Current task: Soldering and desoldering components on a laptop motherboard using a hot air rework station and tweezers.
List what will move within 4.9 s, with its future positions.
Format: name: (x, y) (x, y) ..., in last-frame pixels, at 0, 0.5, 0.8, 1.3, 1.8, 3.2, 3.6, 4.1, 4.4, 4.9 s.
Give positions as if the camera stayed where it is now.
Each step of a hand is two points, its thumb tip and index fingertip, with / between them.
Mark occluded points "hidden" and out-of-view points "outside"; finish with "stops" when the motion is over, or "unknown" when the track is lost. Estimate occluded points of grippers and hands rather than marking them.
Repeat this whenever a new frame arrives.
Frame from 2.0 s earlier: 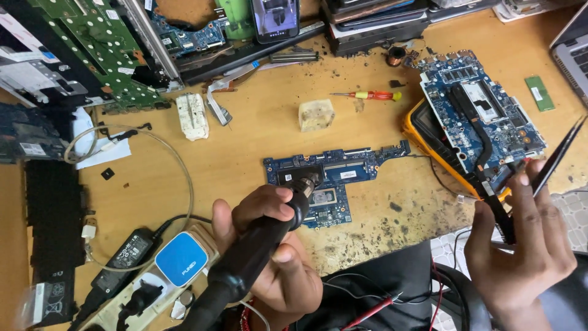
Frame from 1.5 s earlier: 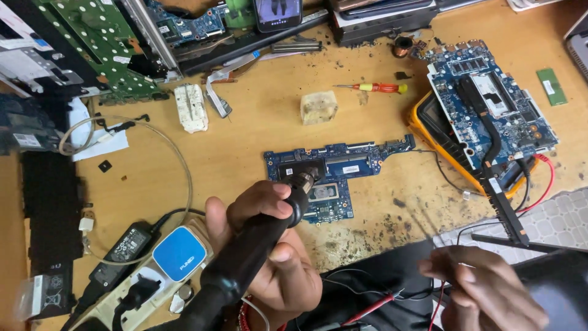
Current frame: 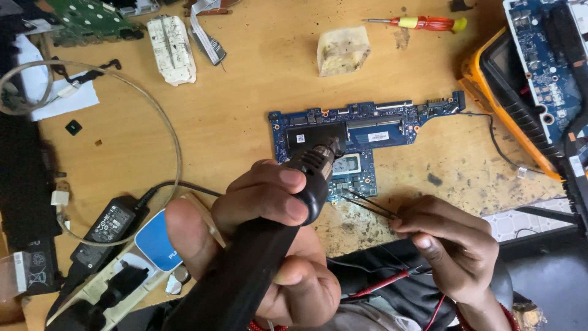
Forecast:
black hot air gun: (276, 225) (275, 221) (277, 220) (279, 219) (280, 219) (226, 270) (220, 273) (224, 275) (225, 278) (229, 274)
black tweezers: (388, 213) (380, 222) (378, 224) (378, 225) (376, 224) (409, 81) (390, 82) (389, 84) stops
left hand: (285, 267)/(170, 219) (279, 265)/(163, 219) (279, 261)/(161, 216) (284, 261)/(168, 217) (279, 260)/(168, 214) outside/(145, 305) outside/(106, 312) outside/(112, 308) outside/(117, 308) outside/(119, 306)
right hand: (418, 239)/(398, 226) (409, 256)/(384, 245) (406, 256)/(380, 247) (404, 257)/(378, 247) (402, 254)/(378, 247) (399, 85)/(415, 81) (387, 82)/(398, 80) (385, 86)/(395, 82) stops

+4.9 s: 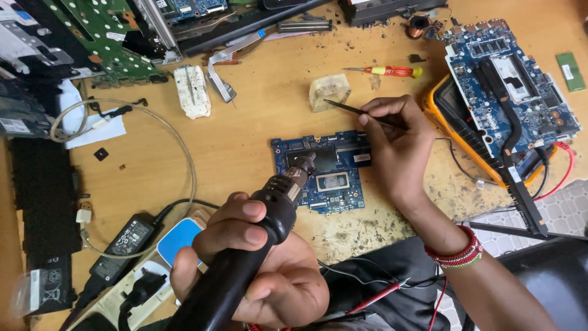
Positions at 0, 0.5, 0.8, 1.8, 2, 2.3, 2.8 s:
black hot air gun: (256, 239) (259, 238) (261, 237) (264, 227) (268, 223) (277, 220) (279, 219)
black tweezers: (363, 114) (361, 113) (358, 113) (385, 149) (393, 193) (381, 211) (378, 215)
left hand: (253, 286)/(181, 259) (257, 285)/(187, 256) (258, 284)/(188, 255) (261, 274)/(192, 248) (258, 269)/(187, 251) (195, 250)/(261, 233) (213, 245)/(253, 218)
right hand: (361, 115)/(370, 112) (356, 115)/(366, 113) (354, 117)/(363, 116) (383, 165)/(398, 161) (390, 203)/(406, 203) (382, 218)/(396, 220) (378, 220)/(390, 223)

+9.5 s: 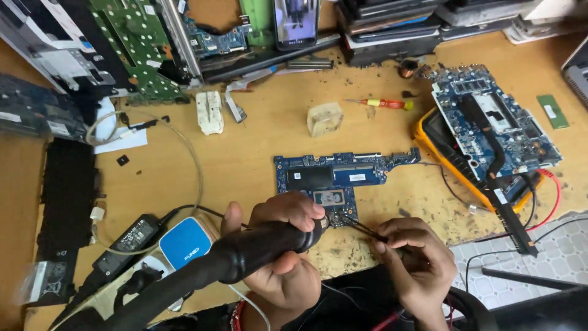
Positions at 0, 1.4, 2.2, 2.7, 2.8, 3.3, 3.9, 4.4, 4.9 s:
black tweezers: (377, 235) (356, 253) (388, 237) (386, 240) (378, 244) (377, 246) (364, 248) stops
left hand: (284, 260)/(233, 210) (287, 239)/(254, 200) (291, 242)/(259, 201) (291, 241)/(262, 200) stops
right hand: (379, 241)/(389, 248) (360, 256)/(369, 264) (388, 237)/(430, 227) (377, 242)/(401, 236) (371, 247)/(391, 244) (372, 247)/(391, 246) (362, 251)/(377, 253) stops

